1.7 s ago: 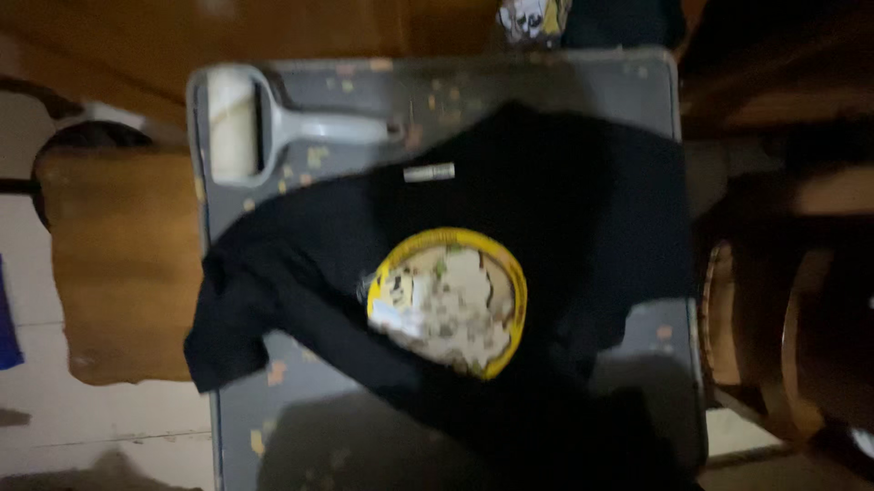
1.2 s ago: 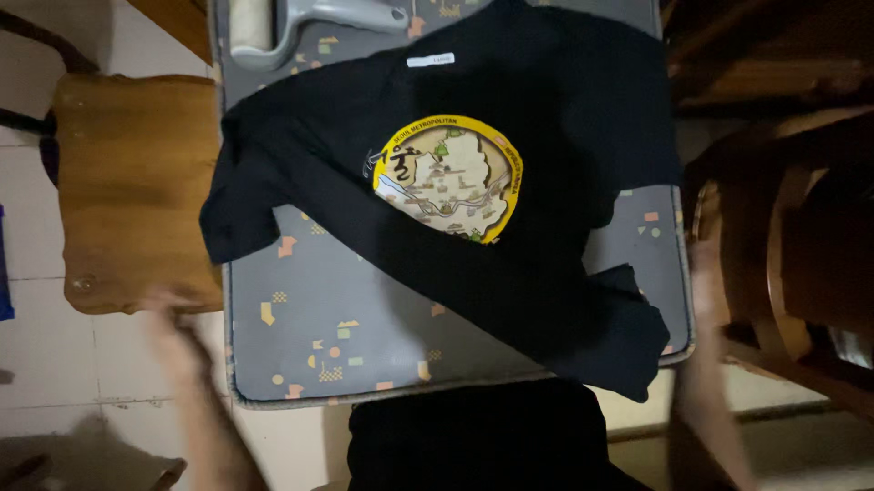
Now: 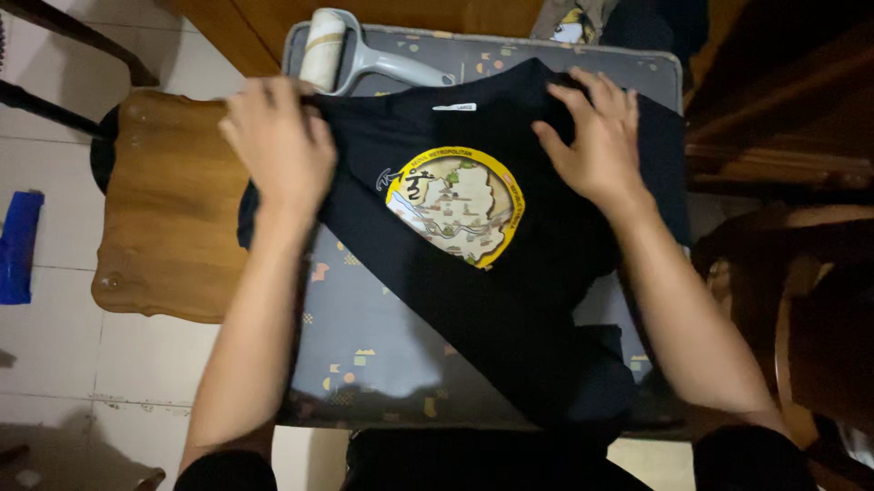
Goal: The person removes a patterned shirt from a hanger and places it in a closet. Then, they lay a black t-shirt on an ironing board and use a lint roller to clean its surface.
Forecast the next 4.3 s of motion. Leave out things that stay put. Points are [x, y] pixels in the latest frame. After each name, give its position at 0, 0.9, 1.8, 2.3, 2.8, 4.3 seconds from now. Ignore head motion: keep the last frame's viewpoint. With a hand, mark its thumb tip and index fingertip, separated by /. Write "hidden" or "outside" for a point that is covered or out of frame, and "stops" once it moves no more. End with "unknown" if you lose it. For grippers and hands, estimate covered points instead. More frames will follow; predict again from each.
black t-shirt with yellow map print: [478, 229] [454, 226] [464, 266] [466, 279] [446, 310] [453, 234]
gray-handled lint roller: [361, 60] [534, 83] [581, 173] stops
left hand: [310, 118]/[303, 95] [365, 141]/[347, 87] [460, 337]/[429, 335] [252, 317]/[250, 329] [187, 394]/[165, 387] [441, 386]/[405, 289]
right hand: [536, 133]/[552, 88] [555, 125]/[571, 111] [483, 317]/[513, 306] [575, 288]/[577, 278] [537, 339]/[539, 327] [501, 332]/[509, 254]

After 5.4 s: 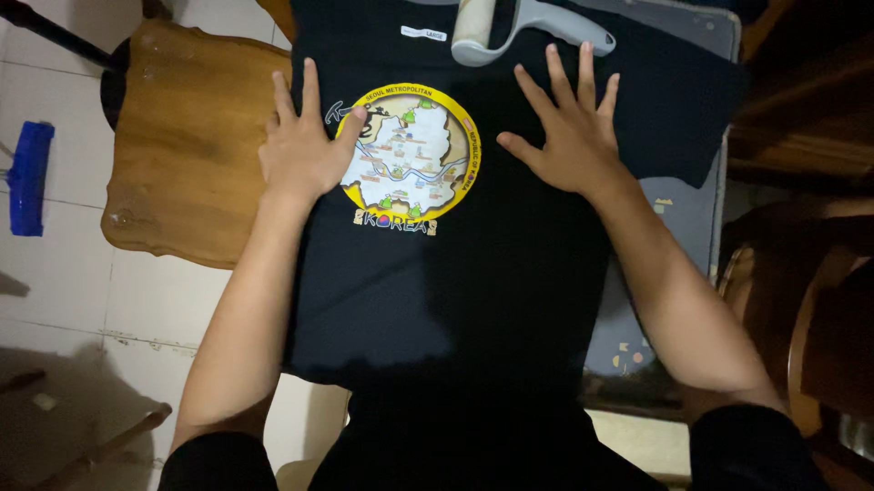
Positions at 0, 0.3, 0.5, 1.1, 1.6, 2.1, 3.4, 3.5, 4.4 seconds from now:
black t-shirt with yellow map print: [448, 194] [519, 233] stops
gray-handled lint roller: [522, 16] [522, 16] [506, 16] [654, 21] [717, 26] [724, 21] [788, 2] [786, 0] [684, 107]
left hand: [362, 116]/[304, 61] [406, 109]/[374, 60] [427, 87]/[393, 30] [575, 105]/[562, 45] [600, 108]/[599, 46] [579, 87]/[581, 18] [631, 110]/[647, 37] [634, 108]/[640, 20] [604, 245]/[604, 177]
right hand: [502, 142]/[520, 76] [532, 73]/[555, 23] [534, 42]/[547, 4] [641, 70]/[659, 43] [692, 73]/[704, 49] [693, 68]/[706, 46] [732, 68]/[746, 57] [727, 66]/[747, 53] [646, 144]/[674, 133]

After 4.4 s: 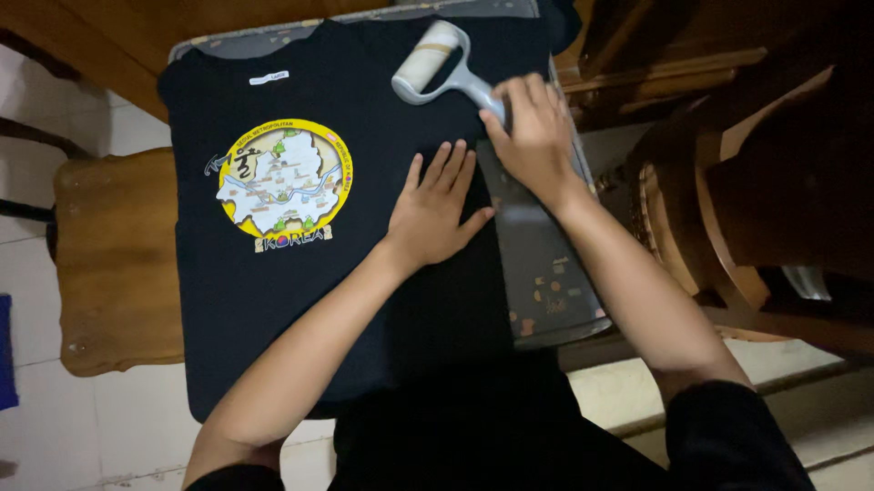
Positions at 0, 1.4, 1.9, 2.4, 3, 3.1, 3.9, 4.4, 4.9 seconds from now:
black t-shirt with yellow map print: [336, 207] [320, 239] [317, 247] [300, 233] [362, 244] stops
gray-handled lint roller: [453, 74] [437, 170] [437, 170] [437, 170] [437, 170] [437, 170] [437, 170] [462, 93] [508, 126]
left hand: [489, 212]/[467, 153] [353, 394]/[320, 319] [260, 375]/[210, 329] [299, 335]/[255, 277] [260, 257]/[212, 216] [263, 246]/[211, 210] [421, 120]/[406, 69] [417, 92]/[411, 35] [443, 71]/[439, 22]
right hand: [484, 112]/[501, 94] [479, 276]/[499, 268] [393, 361]/[384, 289] [358, 361]/[335, 279] [347, 235]/[343, 170] [347, 232]/[344, 170] [432, 109]/[441, 56] [483, 149]/[496, 78] [536, 172]/[534, 126]

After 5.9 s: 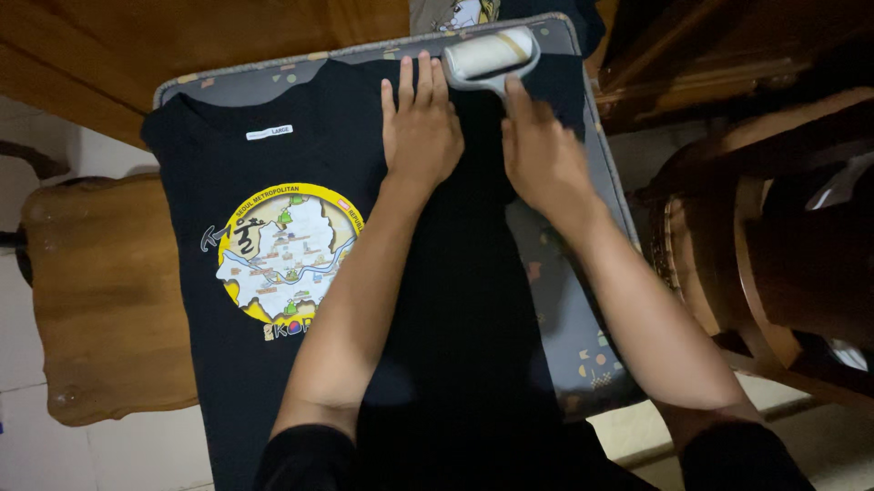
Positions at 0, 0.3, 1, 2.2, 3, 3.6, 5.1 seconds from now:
gray-handled lint roller: [497, 76] [518, 118] [524, 141] [527, 148] [502, 69] [493, 55] [535, 162]
left hand: [451, 110]/[434, 60] [450, 112]/[434, 63] [446, 125]/[435, 85] [446, 123]/[434, 81] [452, 125]/[443, 82] [453, 122]/[445, 79] [451, 117]/[442, 75]
right hand: [505, 124]/[512, 75] [536, 165]/[535, 118] [545, 184]/[542, 142] [546, 189]/[543, 150] [513, 106]/[517, 68] [498, 97]/[510, 50] [555, 204]/[551, 158]

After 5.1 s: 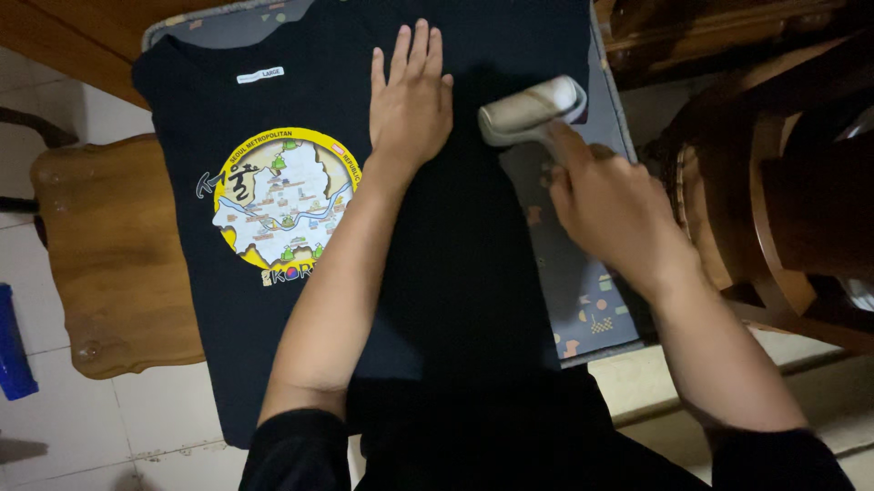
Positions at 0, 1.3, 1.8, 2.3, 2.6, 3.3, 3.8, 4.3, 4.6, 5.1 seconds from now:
gray-handled lint roller: [538, 125] [507, 56] [488, 2] [498, 41] [511, 82] [518, 100] [527, 99] [496, 32] [482, 3] [479, 9]
right hand: [560, 172]/[555, 121] [518, 109]/[526, 52] [490, 50]/outside [503, 91]/[513, 40] [525, 135]/[528, 86] [534, 147]/[539, 96] [546, 139]/[542, 93] [516, 59]/[516, 17] [492, 50]/outside [485, 50]/outside

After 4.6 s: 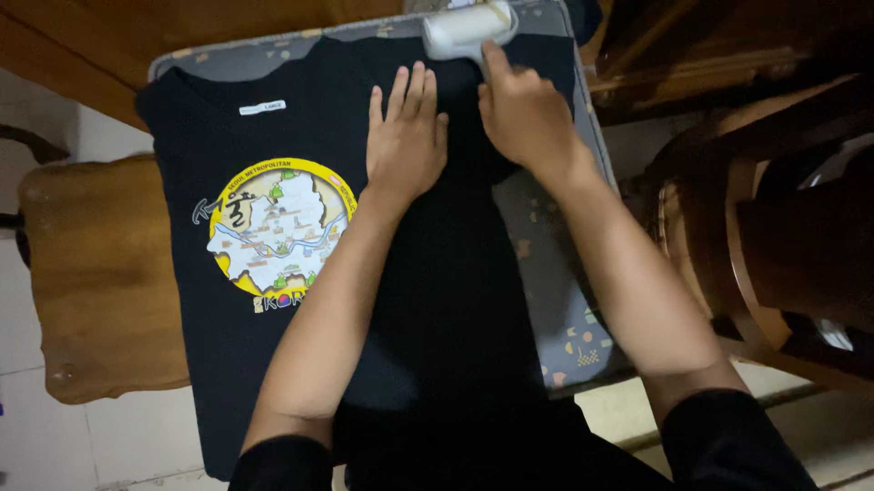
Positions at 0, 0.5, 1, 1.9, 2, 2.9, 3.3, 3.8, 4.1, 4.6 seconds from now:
gray-handled lint roller: [474, 44] [471, 48] [481, 59] [489, 77] [479, 55] [469, 42] [465, 37] [508, 127] [491, 91] [514, 159]
right hand: [483, 86]/[489, 39] [477, 85]/[481, 36] [494, 100]/[499, 57] [505, 117]/[506, 74] [490, 91]/[494, 48] [485, 87]/[490, 38] [477, 87]/[482, 34] [531, 173]/[526, 124] [498, 138]/[505, 90] [534, 212]/[536, 163]

